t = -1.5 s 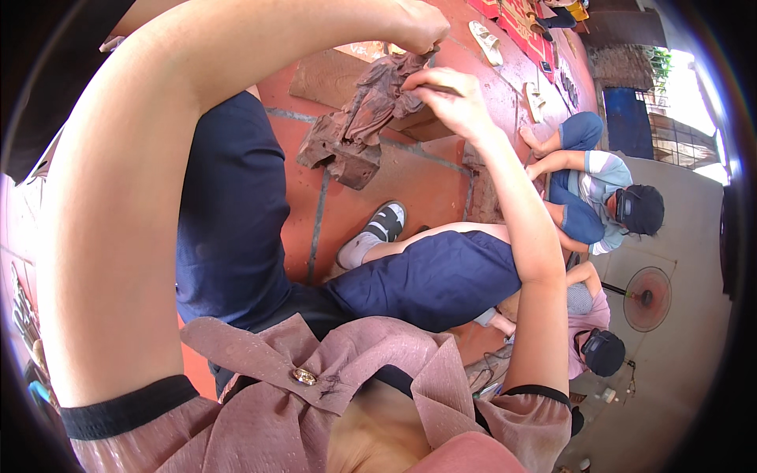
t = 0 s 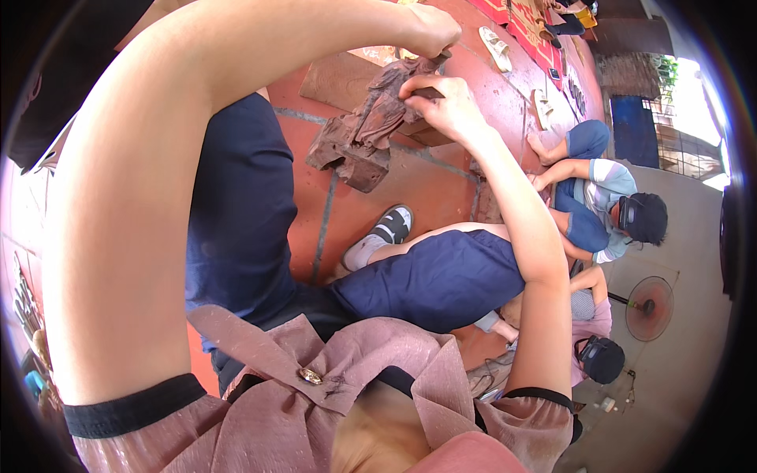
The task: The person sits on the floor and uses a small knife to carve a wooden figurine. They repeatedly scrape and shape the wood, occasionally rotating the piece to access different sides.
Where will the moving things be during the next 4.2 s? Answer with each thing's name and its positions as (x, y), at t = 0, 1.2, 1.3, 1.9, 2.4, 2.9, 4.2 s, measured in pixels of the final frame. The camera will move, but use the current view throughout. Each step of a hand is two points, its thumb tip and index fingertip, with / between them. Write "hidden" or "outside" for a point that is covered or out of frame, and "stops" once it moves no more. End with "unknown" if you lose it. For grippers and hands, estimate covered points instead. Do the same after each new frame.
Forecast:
small carving knife: (416, 95) (438, 88) (416, 108) (413, 108) (432, 96) (430, 103) (429, 105)
right hand: (417, 94)/(414, 86) (430, 94)/(424, 87) (411, 115)/(402, 109) (408, 115)/(401, 106) (426, 100)/(421, 92) (427, 110)/(420, 100) (426, 106)/(418, 100)

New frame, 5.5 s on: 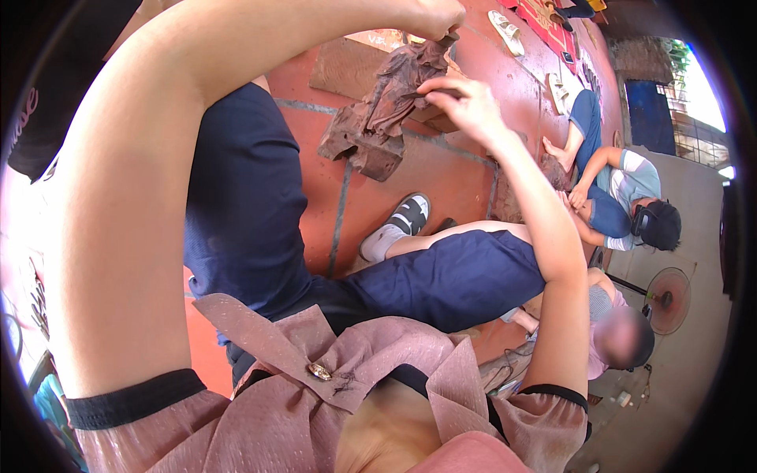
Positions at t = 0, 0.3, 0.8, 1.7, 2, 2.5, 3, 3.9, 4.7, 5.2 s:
small carving knife: (433, 95) (436, 94) (446, 86) (458, 73) (424, 78) (419, 81) (405, 97) (407, 94) (407, 100) (397, 108)
left hand: (435, 38)/(444, 40) (436, 37)/(444, 40) (437, 36)/(442, 35) (435, 37)/(440, 37) (434, 35)/(441, 36) (437, 40)/(440, 36) (450, 43)/(451, 41) (442, 40)/(443, 40) (438, 53)/(443, 42) (433, 37)/(442, 35)
right hand: (433, 98)/(427, 91) (437, 96)/(430, 90) (441, 91)/(434, 82) (449, 74)/(440, 65) (421, 80)/(414, 74) (411, 84)/(406, 77) (402, 100)/(394, 93) (408, 98)/(399, 92) (405, 106)/(397, 99) (396, 110)/(388, 106)

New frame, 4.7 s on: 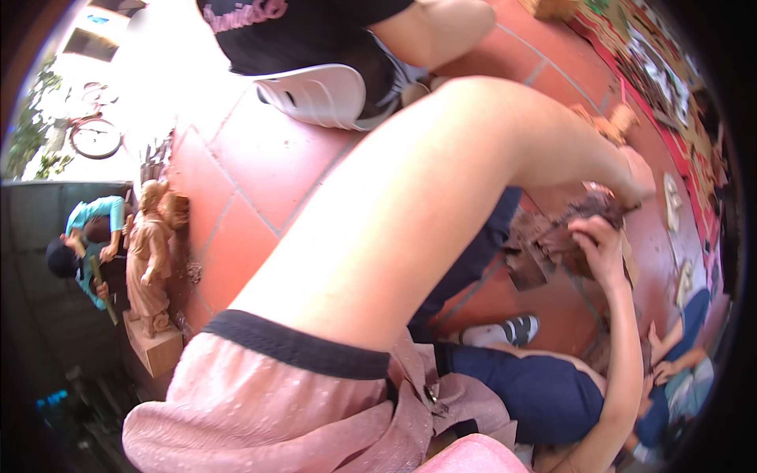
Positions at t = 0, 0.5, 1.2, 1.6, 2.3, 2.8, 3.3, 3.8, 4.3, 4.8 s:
small carving knife: (580, 234) (569, 236) (558, 239) (585, 241) (582, 237) (616, 222) (587, 226) (614, 220) (593, 222) (607, 222)
left hand: (618, 205)/(625, 195) (620, 189)/(627, 190) (618, 184)/(629, 182) (627, 220)/(628, 210) (620, 198)/(626, 197) stops
right hand: (575, 238)/(573, 229) (567, 238)/(563, 231) (557, 245)/(552, 236) (581, 244)/(579, 235) (585, 231)/(584, 225) (610, 215)/(612, 212) (585, 227)/(587, 217) (609, 217)/(612, 209) (594, 225)/(594, 217) (602, 222)/(603, 215)

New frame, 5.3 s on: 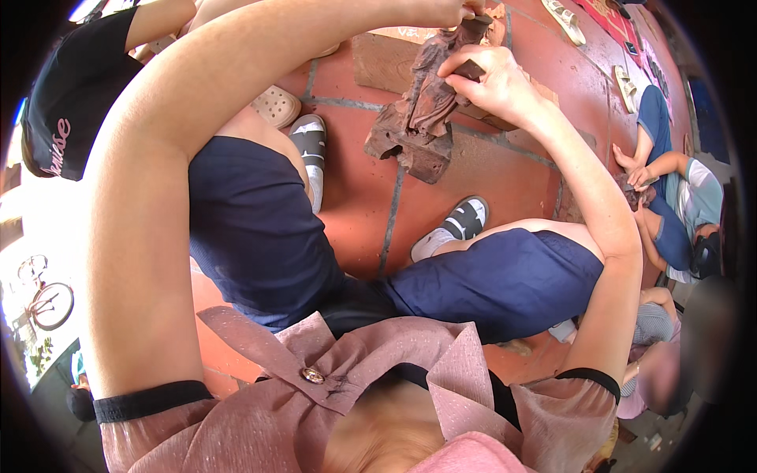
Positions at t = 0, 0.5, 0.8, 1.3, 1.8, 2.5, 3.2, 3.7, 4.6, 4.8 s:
small carving knife: (461, 71) (434, 81) (463, 61) (460, 69) (458, 62) (389, 105) (401, 129) (404, 128) (427, 129) (431, 118)
left hand: (464, 20)/(476, 14) (464, 17)/(473, 13) (459, 27)/(484, 17) (460, 22)/(477, 19) (454, 42)/(462, 39) (385, 101)/(392, 100) (400, 136)/(406, 134) (401, 132)/(398, 128) (422, 144)/(418, 157) (428, 136)/(422, 149)
right hand: (453, 80)/(444, 74) (432, 92)/(424, 88) (456, 71)/(450, 63) (449, 84)/(445, 77) (450, 80)/(443, 71) (491, 96)/(487, 78) (495, 75)/(482, 40) (466, 111)/(477, 110) (430, 129)/(416, 131) (431, 120)/(420, 125)

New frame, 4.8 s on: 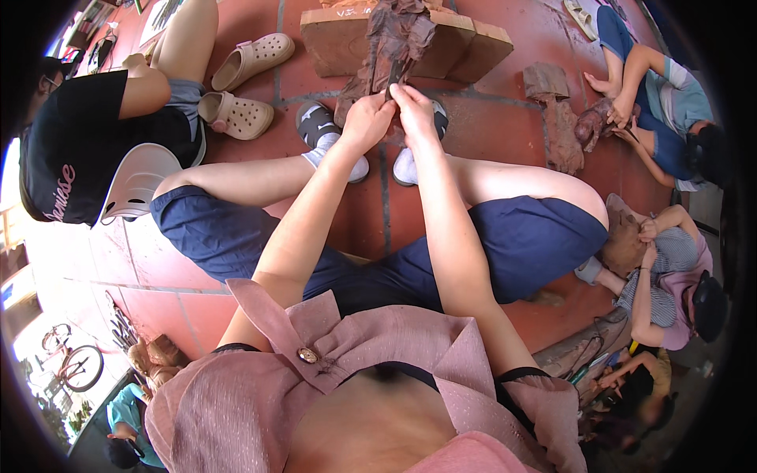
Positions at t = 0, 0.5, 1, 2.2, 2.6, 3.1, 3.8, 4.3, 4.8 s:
small carving knife: (392, 84) (384, 94) (393, 75) (373, 104) (372, 104) (374, 101) (374, 100) (362, 105) (370, 95)
left hand: (394, 100)/(392, 115) (389, 112)/(391, 129) (394, 97)/(393, 111) (373, 121)/(376, 131) (370, 122)/(369, 128) (372, 123)/(370, 123) (373, 123)/(372, 126) (364, 135)/(364, 129) (369, 122)/(369, 118)
right hand: (393, 86)/(384, 94) (387, 96)/(380, 104) (394, 81)/(385, 90) (376, 99)/(368, 108) (374, 101)/(366, 109) (376, 101)/(366, 108) (375, 99)/(366, 106) (364, 106)/(354, 114) (370, 98)/(362, 103)

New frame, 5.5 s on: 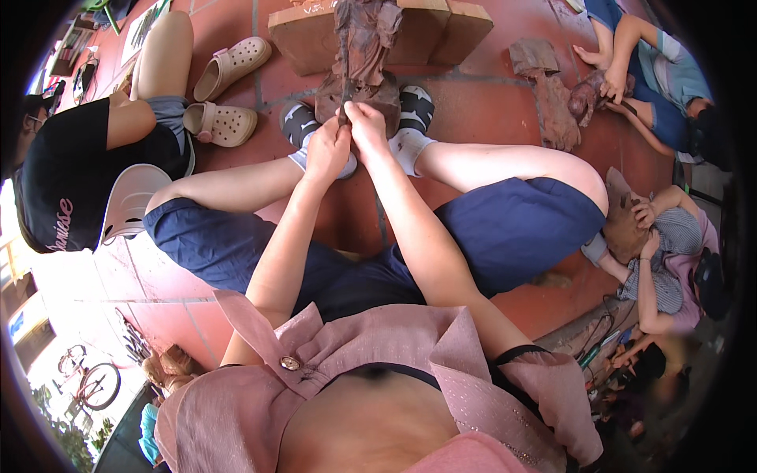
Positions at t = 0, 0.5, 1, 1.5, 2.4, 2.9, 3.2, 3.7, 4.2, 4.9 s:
small carving knife: (345, 101) (346, 98) (339, 112) (339, 107) (343, 103) (363, 102) (369, 103) (375, 93) (373, 94) (363, 109)
left hand: (347, 124)/(346, 128) (343, 115)/(344, 129) (338, 126)/(338, 141) (339, 127)/(344, 136) (342, 130)/(349, 138) (365, 127)/(360, 136) (374, 130)/(373, 141) (385, 125)/(380, 134) (384, 127)/(378, 135) (368, 132)/(367, 145)
right hand: (348, 101)/(339, 108) (348, 94)/(338, 105) (341, 103)/(337, 117) (341, 103)/(338, 117) (346, 101)/(339, 109) (368, 97)/(361, 105) (373, 99)/(366, 108) (380, 91)/(373, 101) (378, 91)/(371, 102) (366, 103)/(362, 112)

